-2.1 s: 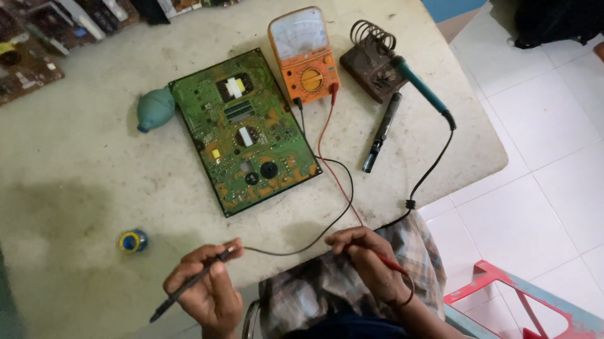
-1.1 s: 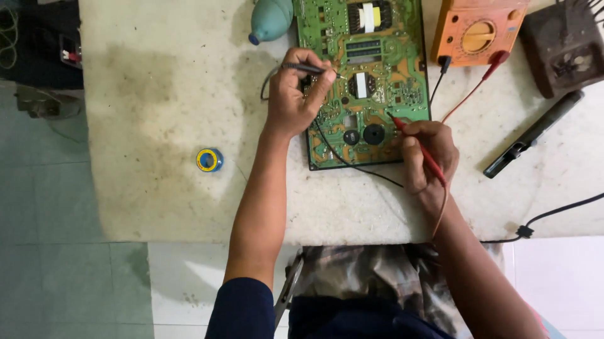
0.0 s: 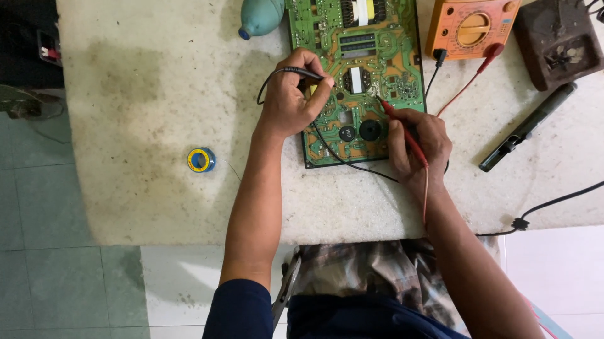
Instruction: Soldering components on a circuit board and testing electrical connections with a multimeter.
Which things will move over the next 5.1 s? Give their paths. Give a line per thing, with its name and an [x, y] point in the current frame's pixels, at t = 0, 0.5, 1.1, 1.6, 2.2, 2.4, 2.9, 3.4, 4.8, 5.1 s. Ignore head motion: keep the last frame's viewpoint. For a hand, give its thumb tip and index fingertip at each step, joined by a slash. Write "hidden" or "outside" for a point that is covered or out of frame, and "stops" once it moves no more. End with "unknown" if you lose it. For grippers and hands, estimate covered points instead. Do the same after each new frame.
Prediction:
right hand: [397, 124]/[393, 114] [397, 123]/[393, 114] [395, 122]/[393, 116] [392, 124]/[393, 113] [392, 123]/[393, 113] [392, 124]/[393, 113] [392, 123]/[394, 113] [394, 124]/[392, 116] [385, 129]/[385, 124] [385, 130]/[385, 124]

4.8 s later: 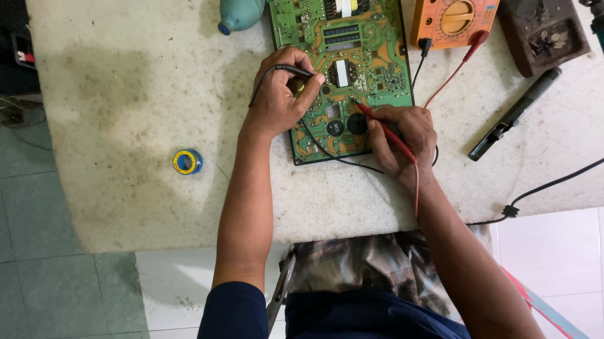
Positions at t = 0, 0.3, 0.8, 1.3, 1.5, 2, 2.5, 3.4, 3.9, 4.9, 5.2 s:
right hand: [372, 122]/[372, 117] [372, 122]/[372, 117] [369, 123]/[368, 117] [369, 126]/[368, 121] [369, 124]/[368, 121] [368, 126]/[367, 123] [364, 126]/[364, 123] [373, 130]/[373, 128] [374, 129]/[373, 129] [380, 129]/[380, 129] [375, 123]/[373, 119]

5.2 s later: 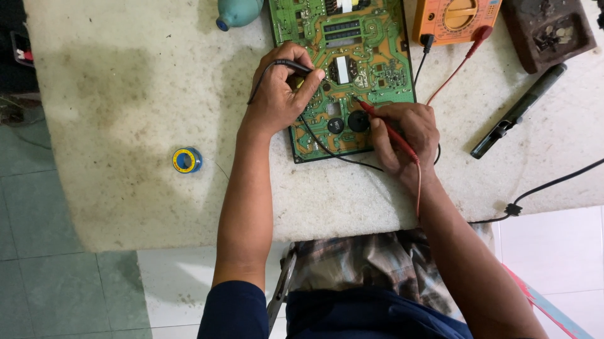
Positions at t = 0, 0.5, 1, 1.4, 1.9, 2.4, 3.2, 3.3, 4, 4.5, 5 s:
red multimeter probe: [391, 132] [390, 131] [388, 130] [387, 130] [396, 137] [396, 138] [405, 140] [407, 142] [389, 137] stops
right hand: [376, 120]/[374, 116] [376, 119]/[374, 115] [374, 119]/[372, 115] [372, 121]/[370, 113] [381, 126]/[381, 126] [383, 128]/[380, 128] [381, 125]/[391, 126] [383, 125]/[391, 123] [367, 127]/[368, 126] stops

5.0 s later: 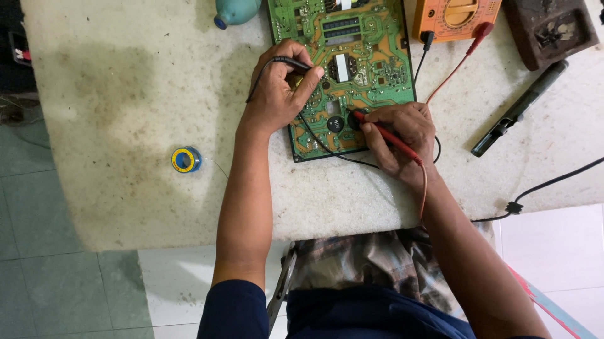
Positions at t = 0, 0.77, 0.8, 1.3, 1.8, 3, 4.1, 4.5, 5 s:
black multimeter probe: [296, 63] [296, 63] [297, 63] [296, 63] [297, 63] [267, 47] [258, 49] [261, 52] [306, 50]
red multimeter probe: [387, 136] [388, 136] [388, 136] [391, 142] [392, 140] [400, 135] [457, 98] [458, 100] [466, 93]
left hand: [320, 67]/[306, 69] [321, 67]/[307, 69] [321, 67]/[307, 69] [321, 68]/[307, 69] [321, 67]/[307, 69] [285, 44]/[278, 42] [278, 43]/[268, 36] [284, 49]/[272, 37] [329, 51]/[328, 40]
right hand: [366, 125]/[365, 124] [366, 124]/[368, 123] [366, 124]/[368, 123] [365, 131]/[369, 130] [367, 131]/[370, 129] [379, 121]/[376, 116] [440, 83]/[446, 70] [440, 83]/[445, 71] [445, 77]/[451, 75]

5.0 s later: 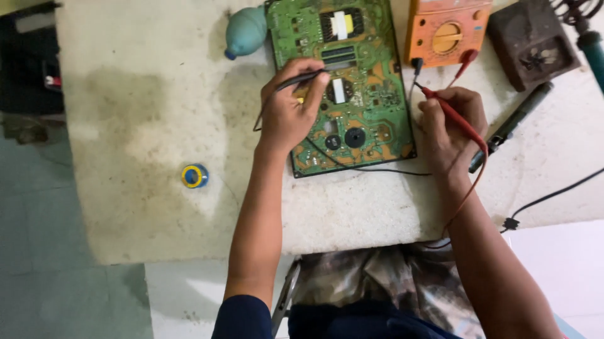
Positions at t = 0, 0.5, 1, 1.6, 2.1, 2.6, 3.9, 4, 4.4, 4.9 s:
black multimeter probe: [304, 77] [326, 66] [303, 49] [307, 55] stops
red multimeter probe: [453, 115] [416, 86] [396, 69] [391, 78] stops
green circuit board: [340, 80] [317, 67] [294, 53] stops
left hand: [324, 78]/[324, 68] [344, 62]/[341, 54] [323, 40]/[321, 37] [322, 48]/[321, 46] [324, 50]/[326, 48] [329, 55]/[329, 50] stops
right hand: [433, 101]/[439, 98] [399, 71]/[407, 68] [373, 54]/[380, 51] [372, 67]/[375, 62] [364, 66]/[367, 61] stops

